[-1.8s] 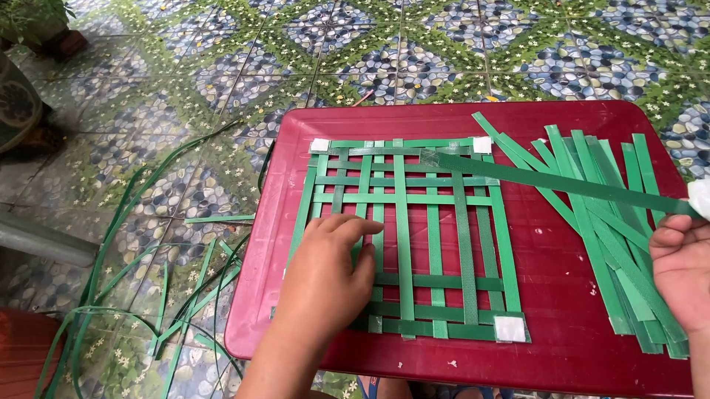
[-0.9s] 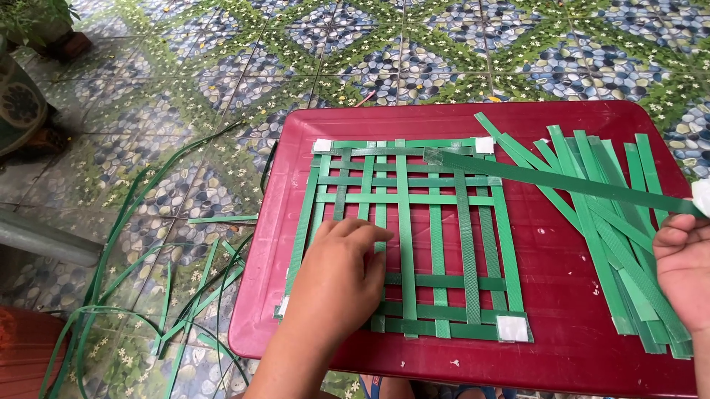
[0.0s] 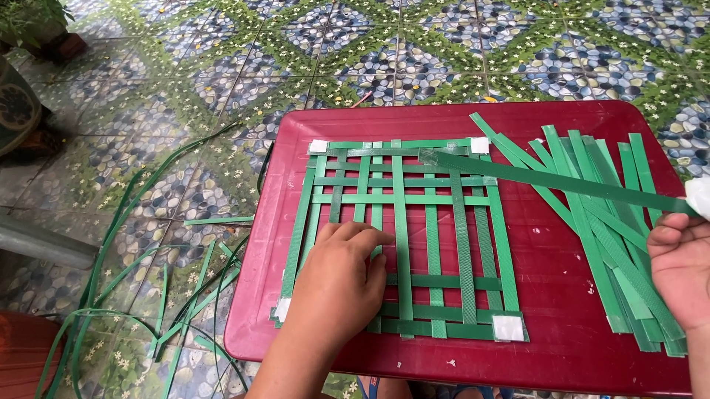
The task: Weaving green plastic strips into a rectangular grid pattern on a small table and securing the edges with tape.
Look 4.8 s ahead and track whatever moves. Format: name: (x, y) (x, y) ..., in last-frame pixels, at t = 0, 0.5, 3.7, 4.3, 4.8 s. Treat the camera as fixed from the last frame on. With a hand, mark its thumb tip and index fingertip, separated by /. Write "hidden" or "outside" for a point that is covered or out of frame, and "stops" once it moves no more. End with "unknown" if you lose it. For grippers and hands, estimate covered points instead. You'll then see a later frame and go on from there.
green plastic strip: (557, 182) (562, 181) (619, 178) (590, 172) (594, 179)
left hand: (376, 258)/(390, 241) (382, 259)/(394, 241) (374, 244)/(395, 228) (368, 239)/(384, 223) (366, 238)/(382, 223)
right hand: outside/(699, 222) outside/(704, 220) outside outside outside

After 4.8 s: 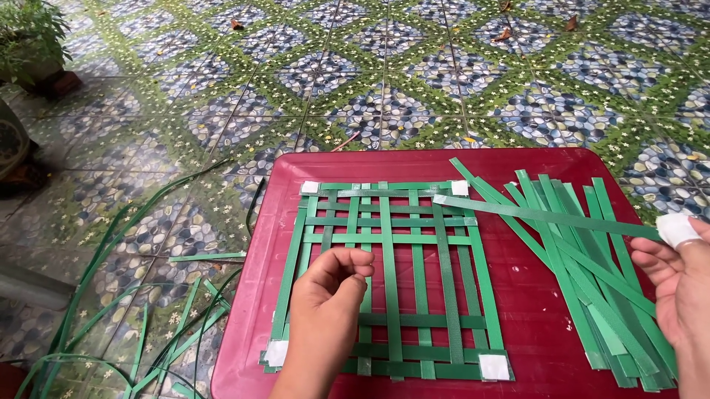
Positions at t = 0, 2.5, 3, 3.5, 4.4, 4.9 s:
green plastic strip: (566, 219) hidden (582, 272) (590, 273) (589, 271) (588, 266)
left hand: (356, 281)/(372, 266) (363, 288)/(386, 274) (358, 286)/(378, 272) (361, 293)/(382, 277) (363, 295)/(386, 281) (446, 330)/(437, 308)

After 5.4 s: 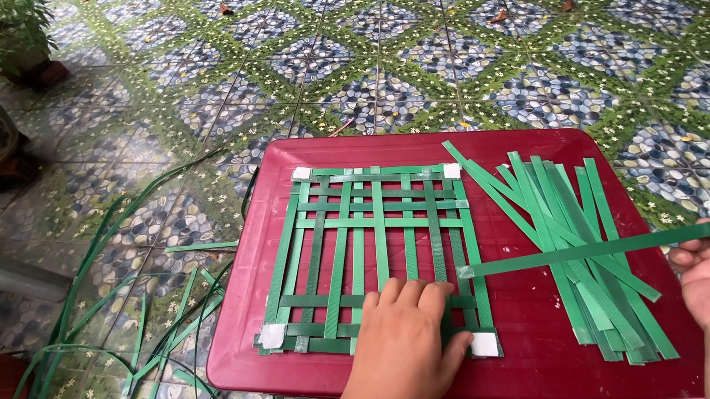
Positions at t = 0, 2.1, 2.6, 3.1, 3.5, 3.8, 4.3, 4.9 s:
woven green strip grid: (379, 256) (379, 256) (362, 248) (362, 238) stops
green plastic strip: (588, 249) (545, 246) (541, 243) (536, 266) (502, 270) (504, 270) (504, 271) (508, 266)
green plastic strip: (355, 300) (355, 300) (350, 287) (354, 279) (355, 281) (353, 280) (355, 279) (359, 278)
left hand: (470, 337)/(448, 291) (447, 383)/(461, 381) (415, 301)/(415, 286) (410, 287)/(412, 278) (409, 289)/(406, 288) (406, 289)/(398, 289) (410, 288)/(406, 285) (407, 289)/(410, 274)
right hand: outside/(701, 225) (533, 238)/(499, 241) (535, 224)/(496, 234) (519, 242)/(487, 254) (475, 277)/(468, 283) (483, 279)/(473, 278) (482, 286)/(476, 285) (476, 280)/(463, 282)

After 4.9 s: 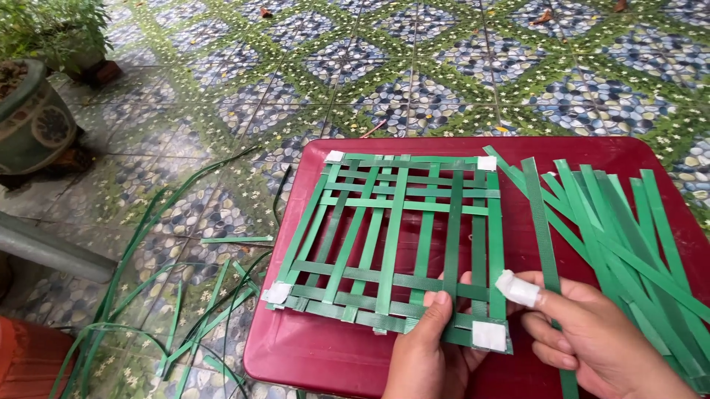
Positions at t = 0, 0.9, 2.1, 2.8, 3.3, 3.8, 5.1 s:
woven green strip grid: (395, 238) (395, 240) (369, 227) (361, 231) (363, 228) (367, 228) (380, 233)
green plastic strip: (550, 277) (539, 282) (669, 258) (681, 189) (680, 201) (664, 263) (595, 285)
green plastic strip: (387, 279) (385, 277) (519, 263) (554, 264) (550, 262) (508, 270) (450, 280)
left hand: (441, 293)/(443, 278) (444, 292)/(457, 286) (409, 274)/(412, 266) (396, 278)/(404, 263) (400, 273)/(406, 259) (408, 273)/(405, 246) (429, 279)/(417, 253)
right hand: (515, 289)/(500, 290) (507, 288)/(505, 303) (650, 280)/(620, 294) (676, 276)/(659, 296) (682, 276)/(658, 291) (649, 281)/(626, 296) (583, 301)/(561, 313)

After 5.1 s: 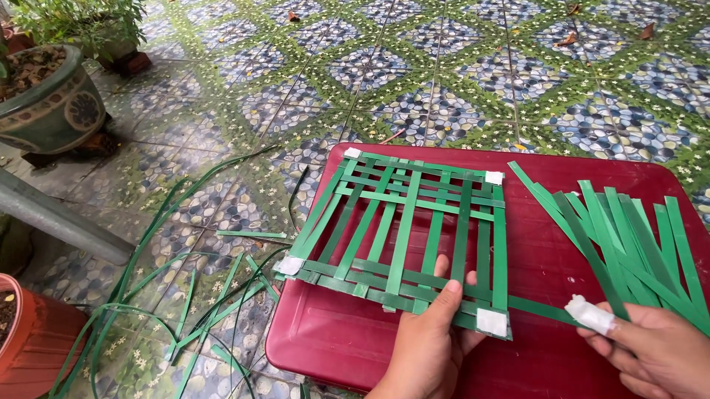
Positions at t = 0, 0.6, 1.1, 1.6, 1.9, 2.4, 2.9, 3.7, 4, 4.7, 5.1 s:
woven green strip grid: (407, 235) (415, 237) (421, 240) (425, 240) (426, 241) (431, 241) (433, 240) (434, 241) (435, 241) (443, 247) (457, 244)
green plastic strip: (616, 305) (650, 286) (598, 296) (578, 293) (577, 296) (587, 290) (599, 283) (608, 279) (608, 280) (589, 291) (615, 292)
green plastic strip: (466, 289) (486, 287) (454, 281) (442, 278) (437, 279) (440, 284) (443, 283) (448, 271) (446, 270) (453, 268) (464, 266)
left hand: (455, 282)/(442, 258) (465, 287)/(454, 266) (475, 291)/(461, 267) (480, 294)/(465, 269) (484, 296)/(467, 269) (492, 301)/(468, 272) (497, 304)/(471, 272) (499, 305)/(484, 274) (500, 306)/(486, 274) (515, 317)/(499, 282) (445, 287)/(458, 276)
right hand: (602, 320)/(578, 331) (627, 320)/(603, 330) (578, 315)/(556, 319) (560, 303)/(545, 331) (560, 308)/(542, 332) (564, 303)/(547, 331) (574, 304)/(578, 333) (574, 302)/(561, 292) (576, 302)/(563, 294) (569, 294)/(557, 311) (575, 305)/(555, 300)

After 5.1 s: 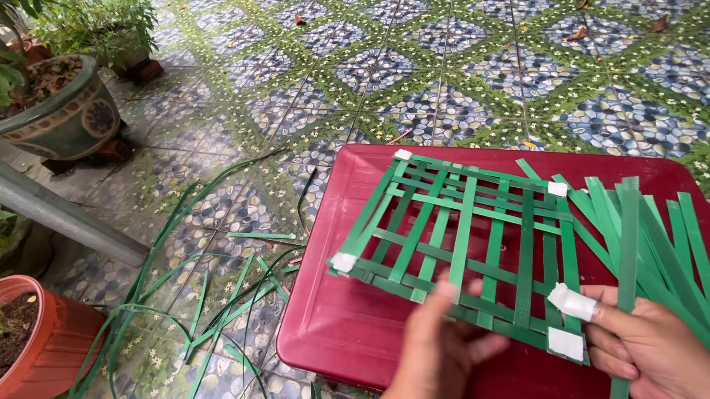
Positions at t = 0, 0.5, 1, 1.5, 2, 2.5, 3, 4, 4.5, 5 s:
woven green strip grid: (464, 244) (471, 244) (476, 252) (487, 236) (491, 231) (492, 226) (490, 228) (467, 249) (434, 248) (437, 250)
green plastic strip: (627, 290) (623, 290) (625, 295) (646, 282) (652, 277) (653, 277) (648, 276) (621, 297) outside outside
green plastic strip: (472, 265) (474, 269) (483, 279) (491, 274) (495, 269) (494, 268) (491, 268) (482, 278) (565, 269) (641, 262)
left hand: (451, 286)/(465, 275) (341, 249)/(377, 248) (358, 232)/(373, 247) (367, 250)/(382, 246) (357, 275)/(383, 233) (355, 284)/(384, 234) (355, 279)/(381, 227) (362, 271)/(373, 243) (331, 259)/(327, 233) (477, 297)/(469, 268)
right hand: (585, 304)/(565, 299) (583, 311)/(569, 304) (600, 321)/(580, 308) (619, 314)/(597, 288) (619, 309)/(600, 280) (619, 310)/(602, 282) (614, 310)/(596, 282) (606, 315)/(584, 288) unknown

